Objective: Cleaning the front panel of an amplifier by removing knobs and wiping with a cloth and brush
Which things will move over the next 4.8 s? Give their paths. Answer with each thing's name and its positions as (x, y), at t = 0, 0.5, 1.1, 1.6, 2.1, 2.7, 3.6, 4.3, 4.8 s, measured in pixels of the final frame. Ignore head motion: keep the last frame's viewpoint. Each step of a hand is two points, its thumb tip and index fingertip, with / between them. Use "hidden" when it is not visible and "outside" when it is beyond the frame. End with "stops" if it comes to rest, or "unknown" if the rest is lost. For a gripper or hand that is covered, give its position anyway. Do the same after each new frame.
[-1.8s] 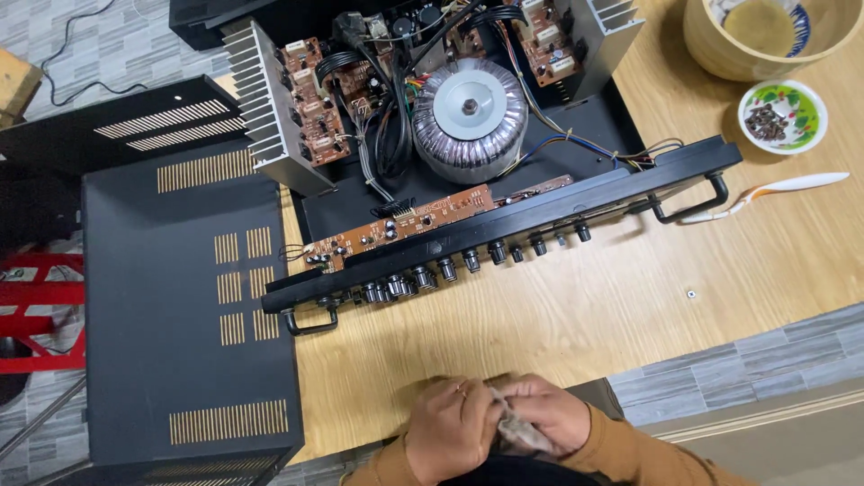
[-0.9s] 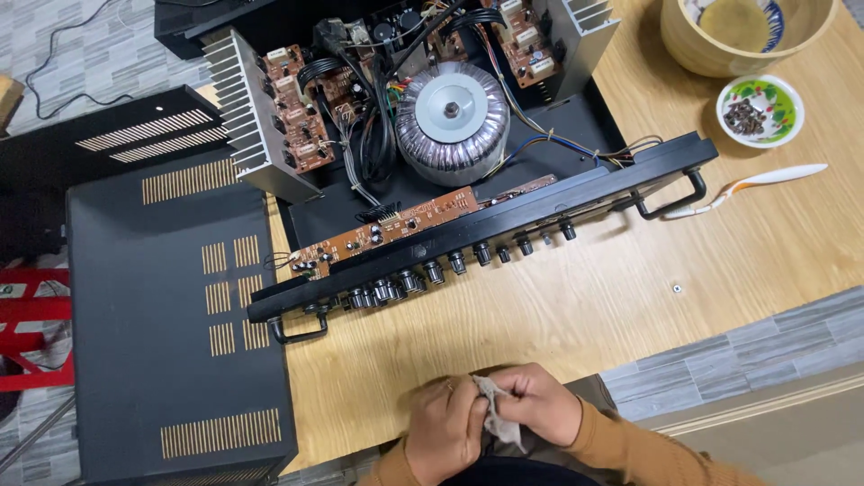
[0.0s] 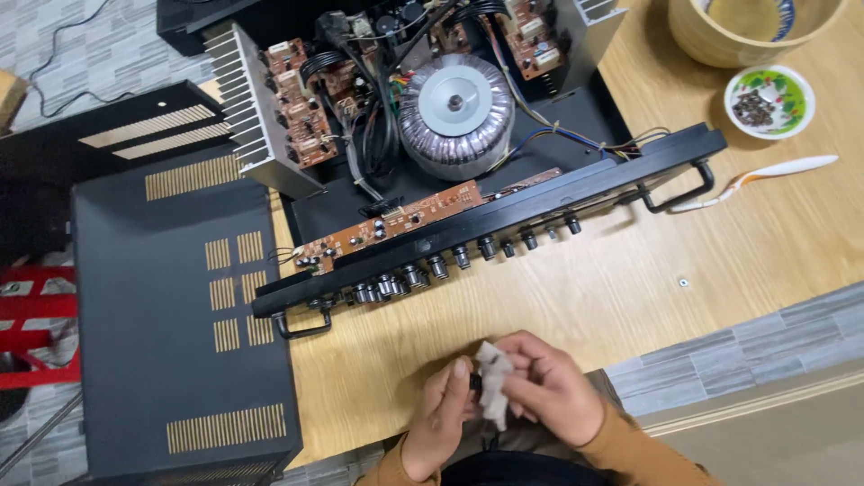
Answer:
crumpled grey-white cloth: (494, 382) (479, 403) (492, 427) (494, 410) (469, 400) (472, 413) (479, 407) (493, 379) (477, 419)
small black knob: (475, 383) hidden hidden (476, 395) hidden hidden hidden (455, 380) hidden
left hand: (459, 365)/(467, 394) (475, 388)/(469, 417) (473, 410)/(467, 414) (477, 401)/(470, 399) (464, 379)/(469, 400) (457, 384)/(459, 407) (467, 385)/(465, 402) (447, 364)/(436, 403) (470, 391)/(465, 427)
right hand: (496, 378)/(489, 362) (484, 411)/(492, 402) (484, 424)/(498, 437) (485, 400)/(492, 417) (478, 406)/(493, 403) (471, 407)/(480, 413) (474, 394)/(493, 404) (493, 374)/(494, 364) (483, 419)/(487, 409)

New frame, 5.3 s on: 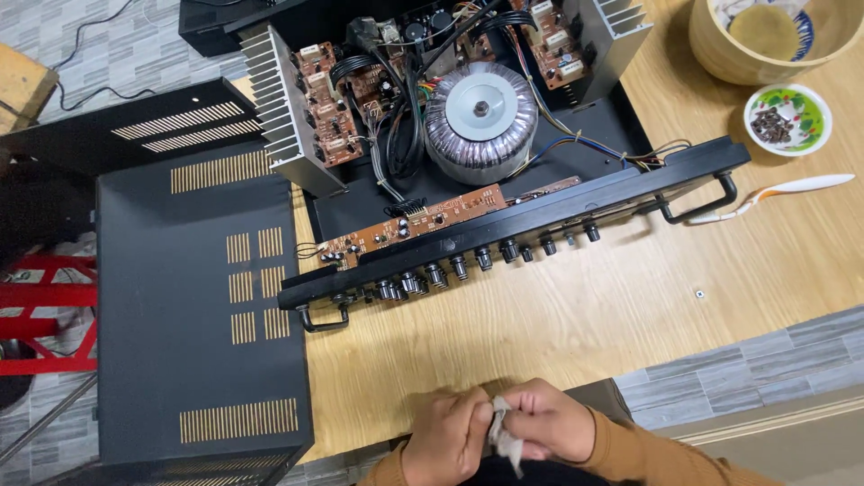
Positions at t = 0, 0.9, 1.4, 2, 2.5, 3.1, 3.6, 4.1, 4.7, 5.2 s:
crumpled grey-white cloth: (505, 433) (499, 417) (596, 263) (568, 264) (568, 259) (562, 248) (562, 248) hidden hidden (560, 258)
left hand: (488, 406)/(477, 423) (489, 399)/(485, 415) (468, 373)/(462, 403) (468, 377)/(469, 404) (469, 380)/(481, 401) (473, 384)/(477, 407) (470, 385)/(476, 406) (470, 386)/(478, 406) (474, 386)/(476, 407) (475, 388)/(484, 402)
right hand: (503, 426)/(502, 435) (496, 405)/(510, 414) (608, 267)/(616, 260) (582, 257)/(585, 247) (585, 259)/(584, 248) (563, 246)/(566, 245) (569, 247)/(570, 249) (571, 239)/(576, 233) (578, 252)/(580, 234) (555, 263)/(568, 245)

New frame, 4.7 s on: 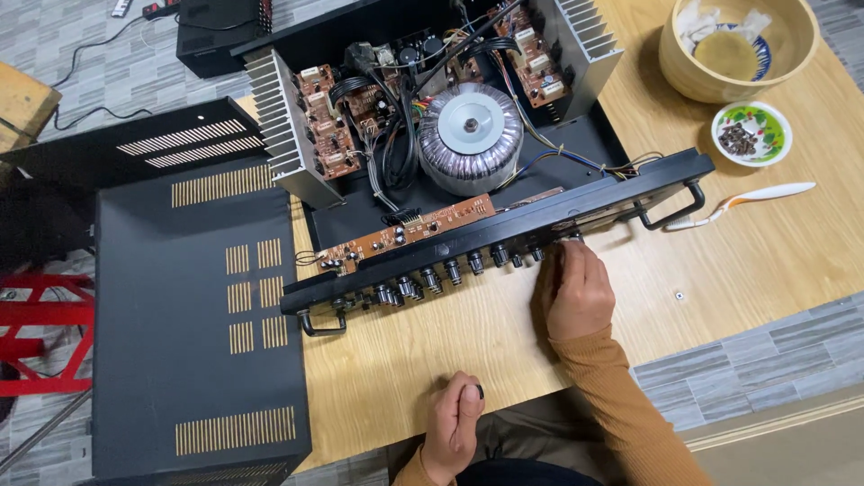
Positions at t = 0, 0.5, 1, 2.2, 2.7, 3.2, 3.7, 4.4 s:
right hand: (566, 258)/(567, 241) (545, 268)/(557, 251) (548, 253)/(549, 252) (551, 249)/(559, 243) stops

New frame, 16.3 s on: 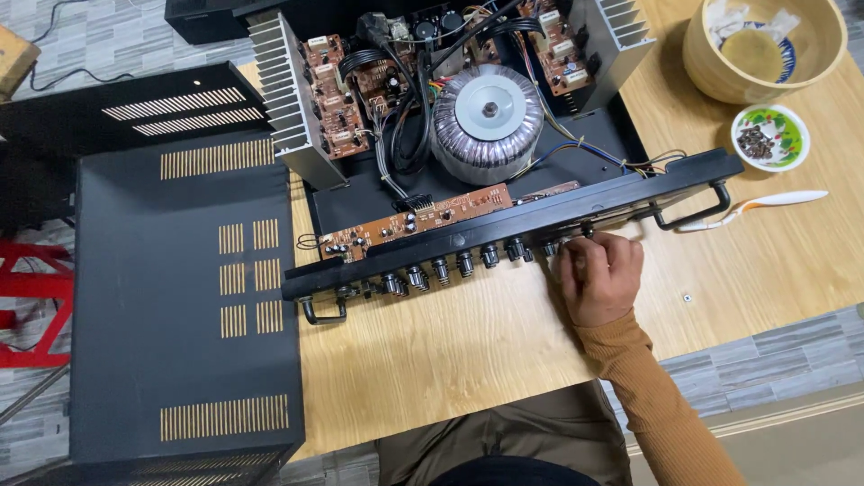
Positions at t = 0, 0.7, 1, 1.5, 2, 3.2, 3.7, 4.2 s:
crumpled grey-white cloth: (556, 261) (637, 246) (549, 267) (546, 248) (551, 248) (543, 264) (637, 272) (571, 269)
small black knob: hidden hidden hidden (380, 439) (397, 412) (392, 415) (428, 385) (460, 368)
right hand: (568, 247)/(575, 243) (647, 250)/(653, 258) (571, 257)/(579, 255) (567, 262)/(556, 255) (555, 258)/(561, 261) (554, 274)/(546, 257) (661, 277)/(650, 262) (571, 272)/(578, 262)

